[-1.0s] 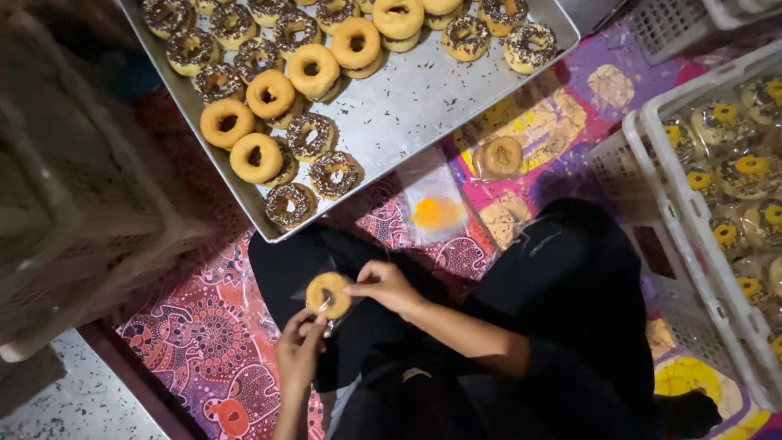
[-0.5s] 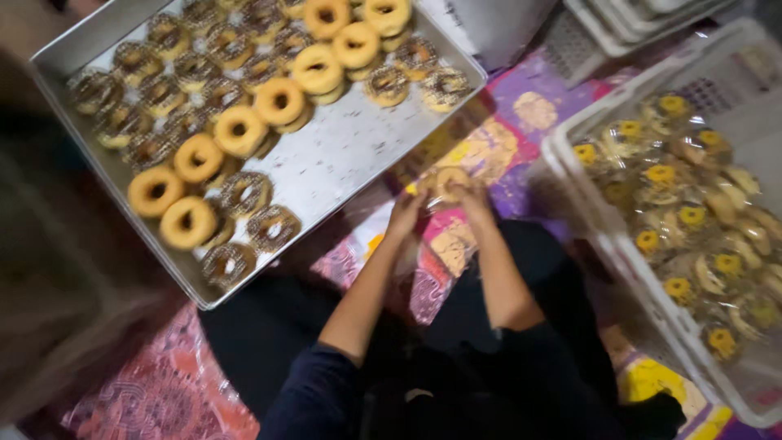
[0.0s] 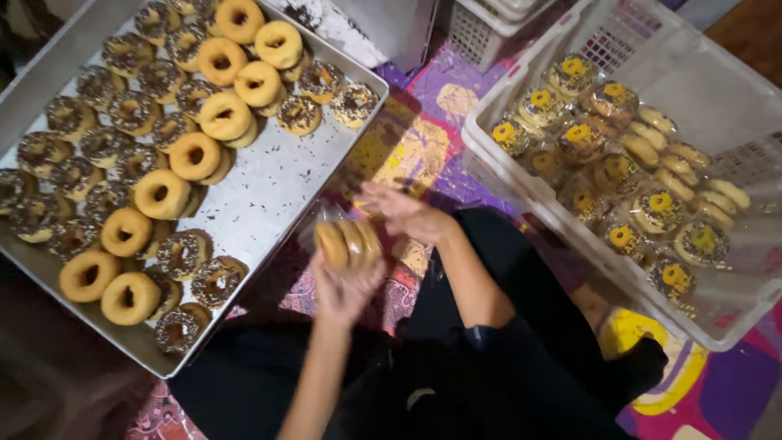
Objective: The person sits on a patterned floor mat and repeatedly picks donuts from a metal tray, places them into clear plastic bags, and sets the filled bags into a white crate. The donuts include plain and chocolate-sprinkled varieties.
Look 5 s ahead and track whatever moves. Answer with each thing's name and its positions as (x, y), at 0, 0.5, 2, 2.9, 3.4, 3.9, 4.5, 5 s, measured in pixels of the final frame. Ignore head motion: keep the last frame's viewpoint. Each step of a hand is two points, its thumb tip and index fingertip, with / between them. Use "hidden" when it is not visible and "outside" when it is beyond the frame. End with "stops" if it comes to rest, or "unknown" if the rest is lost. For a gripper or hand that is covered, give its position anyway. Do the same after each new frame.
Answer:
plain donut in clear bag: (331, 246) (533, 209) (736, 211) hidden hidden hidden hidden hidden
stack of bagged plain donuts: (360, 243) (564, 222) (744, 218) hidden hidden hidden hidden hidden
chocolate-sprinkled donut: (217, 281) (217, 281) (217, 281) (217, 281) (217, 281) (222, 262) (347, 316) (355, 310)
clear plastic bag with yellow logo: hidden hidden hidden (356, 273) (293, 303) (299, 299) (306, 296) (342, 300)
left hand: (324, 249)/(350, 232) (379, 316)/(434, 305) (302, 336)/(322, 323) (353, 280)/(326, 251) (287, 291)/(302, 277) (286, 292)/(300, 280) (326, 294)/(333, 278) (338, 297)/(328, 284)
right hand: (388, 227)/(361, 187) (609, 215)/(589, 186) (773, 198)/outside (339, 260)/(346, 253) (303, 347)/(290, 317) (241, 291)/(214, 221) (362, 340)/(371, 262) (378, 314)/(364, 304)

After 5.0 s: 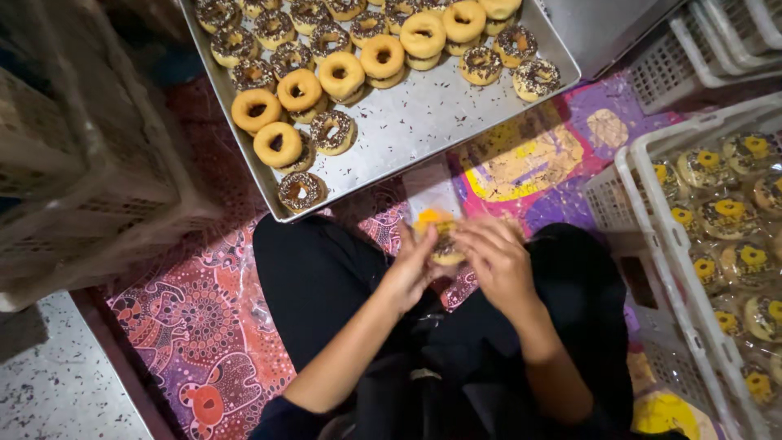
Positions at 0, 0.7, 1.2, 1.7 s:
chocolate-sprinkled donut: (446, 246) (438, 329) (395, 293) (323, 300)
clear plastic bag with yellow logo: (436, 232) (441, 329) (395, 297) (326, 303)
left hand: (430, 230)/(419, 217) (447, 318)/(459, 319) (363, 269)/(375, 266) (308, 324)/(311, 313)
right hand: (471, 256)/(466, 240) (493, 254)/(504, 226) (410, 258)/(393, 260) (365, 286)/(363, 261)

